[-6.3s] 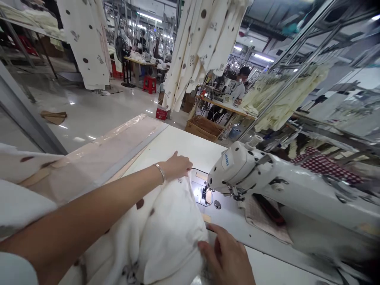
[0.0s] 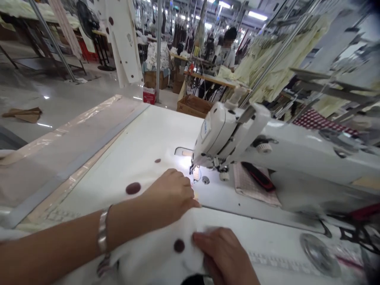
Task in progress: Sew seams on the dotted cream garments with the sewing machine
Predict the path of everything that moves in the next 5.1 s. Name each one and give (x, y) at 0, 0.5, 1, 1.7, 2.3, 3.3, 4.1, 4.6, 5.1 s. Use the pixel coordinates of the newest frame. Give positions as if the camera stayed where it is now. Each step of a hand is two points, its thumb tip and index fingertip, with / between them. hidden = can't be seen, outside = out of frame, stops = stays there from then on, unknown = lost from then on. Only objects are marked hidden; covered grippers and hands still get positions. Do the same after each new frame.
dotted cream garment: (151, 222) (138, 221) (145, 195) (143, 182) (141, 180) hidden hidden hidden (117, 212)
left hand: (200, 211)/(193, 205) (195, 273)/(194, 245) (187, 234)/(198, 200) (182, 199)/(188, 192) (182, 166)/(182, 167) unknown
right hand: (205, 251)/(194, 245) (202, 262)/(193, 259) unknown

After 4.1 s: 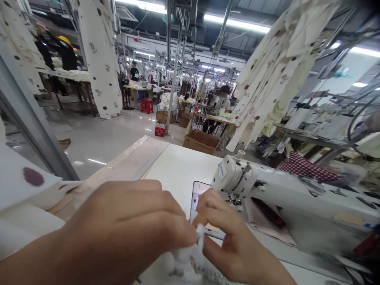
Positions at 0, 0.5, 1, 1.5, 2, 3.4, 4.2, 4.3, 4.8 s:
dotted cream garment: (184, 261) (201, 244) (174, 225) (170, 227) (168, 231) (180, 219) (181, 218) (179, 216) (172, 209)
left hand: (183, 236)/(201, 253) (185, 190)/(192, 196) unknown
right hand: (197, 237)/(194, 243) (232, 210)/(235, 190) (202, 254)/(222, 212) (213, 253)/(206, 245) (214, 248)/(200, 236) (218, 234)/(210, 233) (218, 234)/(211, 232) (217, 229)/(210, 227) (214, 212)/(206, 207)

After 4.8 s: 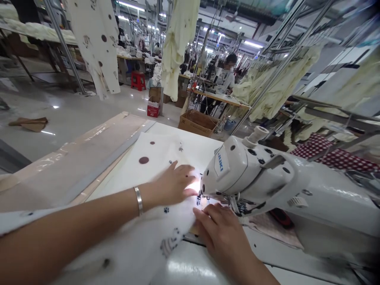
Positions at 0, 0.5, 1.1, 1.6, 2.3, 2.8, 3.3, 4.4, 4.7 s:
dotted cream garment: (145, 214) (129, 238) (119, 214) (135, 226) (122, 221) (123, 216) (124, 215) (125, 221) (126, 221)
left hand: (195, 193)/(196, 184) (144, 257)/(170, 239) (155, 229)/(169, 222) (122, 243)/(136, 207) (185, 211)/(184, 214) (174, 216)/(184, 216) (186, 210)/(188, 212) (149, 210)/(152, 202) (137, 226)/(135, 225)
right hand: (203, 219)/(193, 210) (101, 206)/(102, 186) (220, 237)/(209, 232) (194, 258)/(196, 241) (211, 221)/(205, 217) (213, 217)/(213, 221) (212, 212)/(212, 216) (207, 196)/(208, 197) (212, 206)/(212, 199)

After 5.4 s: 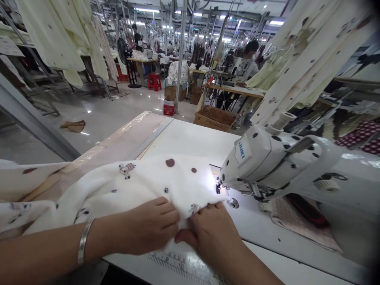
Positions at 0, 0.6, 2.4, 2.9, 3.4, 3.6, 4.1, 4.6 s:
dotted cream garment: (142, 198) (144, 202) (154, 194) (156, 190) (160, 195) (171, 219) (174, 264) (187, 246)
left hand: (168, 229)/(167, 233) (186, 209)/(189, 214) (212, 220)/(219, 208) (213, 209)/(218, 198) (191, 197)/(201, 188) (170, 225)/(179, 196) (211, 233)/(214, 204) (215, 222)/(217, 211)
right hand: (177, 237)/(192, 229) (209, 226)/(204, 219) (231, 191)/(227, 190) unknown

